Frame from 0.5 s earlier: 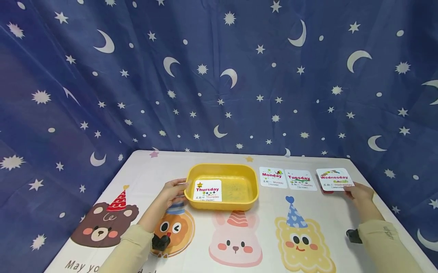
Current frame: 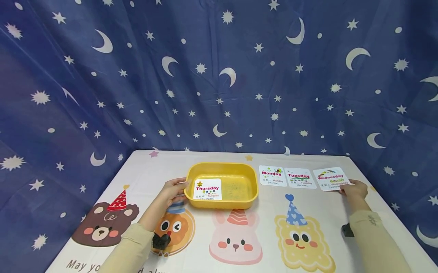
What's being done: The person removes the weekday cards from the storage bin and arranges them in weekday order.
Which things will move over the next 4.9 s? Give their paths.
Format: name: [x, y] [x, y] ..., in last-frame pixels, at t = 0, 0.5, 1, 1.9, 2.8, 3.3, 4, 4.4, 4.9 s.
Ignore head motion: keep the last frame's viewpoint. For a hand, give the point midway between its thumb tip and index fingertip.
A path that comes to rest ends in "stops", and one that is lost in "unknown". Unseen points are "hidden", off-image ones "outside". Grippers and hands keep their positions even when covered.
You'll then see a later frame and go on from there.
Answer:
right hand: [345, 185] [344, 188] [342, 187] [344, 185] [326, 179] [301, 174] [274, 171] [259, 172] [239, 177]

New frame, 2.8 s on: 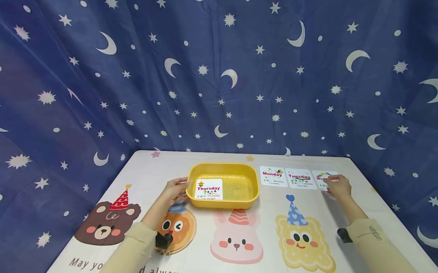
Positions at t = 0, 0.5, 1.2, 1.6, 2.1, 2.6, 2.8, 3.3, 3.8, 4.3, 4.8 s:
right hand: [326, 180] [302, 174] [275, 171] [260, 173] [240, 177] [232, 178] [229, 180] [224, 183] [221, 185] [221, 187] [217, 189]

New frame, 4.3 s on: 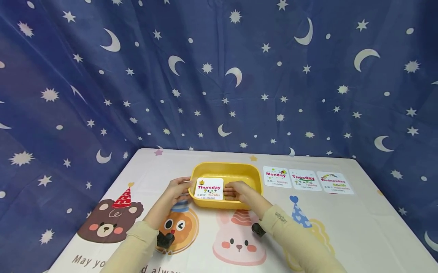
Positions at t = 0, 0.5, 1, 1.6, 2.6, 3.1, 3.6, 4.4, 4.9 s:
Thursday flashcard: [209, 188] [209, 188] [210, 189] [211, 188] [219, 180] [228, 178] [240, 178] [267, 192] [278, 198]
right hand: [224, 186] [220, 189] [222, 189] [222, 185] [227, 175] [238, 170] [251, 168] [277, 180] [286, 187]

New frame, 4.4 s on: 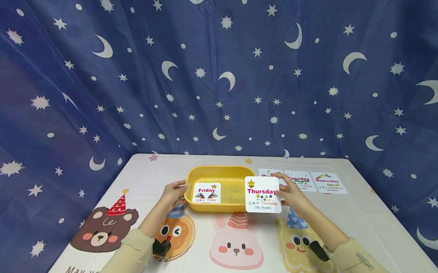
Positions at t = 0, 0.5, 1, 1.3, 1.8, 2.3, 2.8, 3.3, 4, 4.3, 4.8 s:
Thursday flashcard: [263, 194] [273, 200] [282, 204] [280, 206] stops
right hand: [272, 181] [282, 188] [289, 193] [287, 196] [285, 199] [283, 199] [282, 199] [282, 200] [285, 196] [290, 189] [265, 177]

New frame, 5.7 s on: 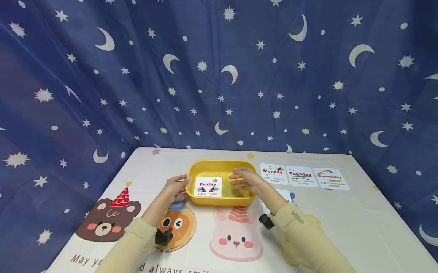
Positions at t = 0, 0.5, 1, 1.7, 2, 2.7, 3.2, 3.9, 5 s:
Friday flashcard: [208, 187] [208, 187] [208, 187] [207, 186] [206, 186] [207, 185] [208, 185] [213, 185] [223, 177]
right hand: [232, 171] [223, 177] [221, 179] [222, 177] [220, 176] [216, 182] [219, 185] [220, 183] [231, 172]

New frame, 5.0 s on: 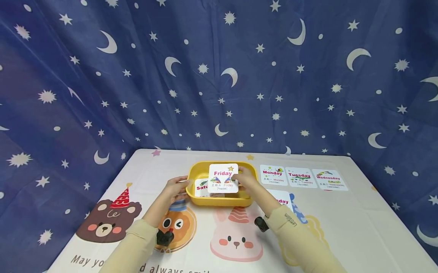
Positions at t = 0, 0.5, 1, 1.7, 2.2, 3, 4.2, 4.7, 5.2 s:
Friday flashcard: [223, 178] [231, 182] [242, 187] [266, 195] [283, 201] [313, 201] [310, 205] stops
right hand: [231, 173] [240, 172] [252, 176] [274, 184] [289, 190] [319, 191] [314, 196] unknown

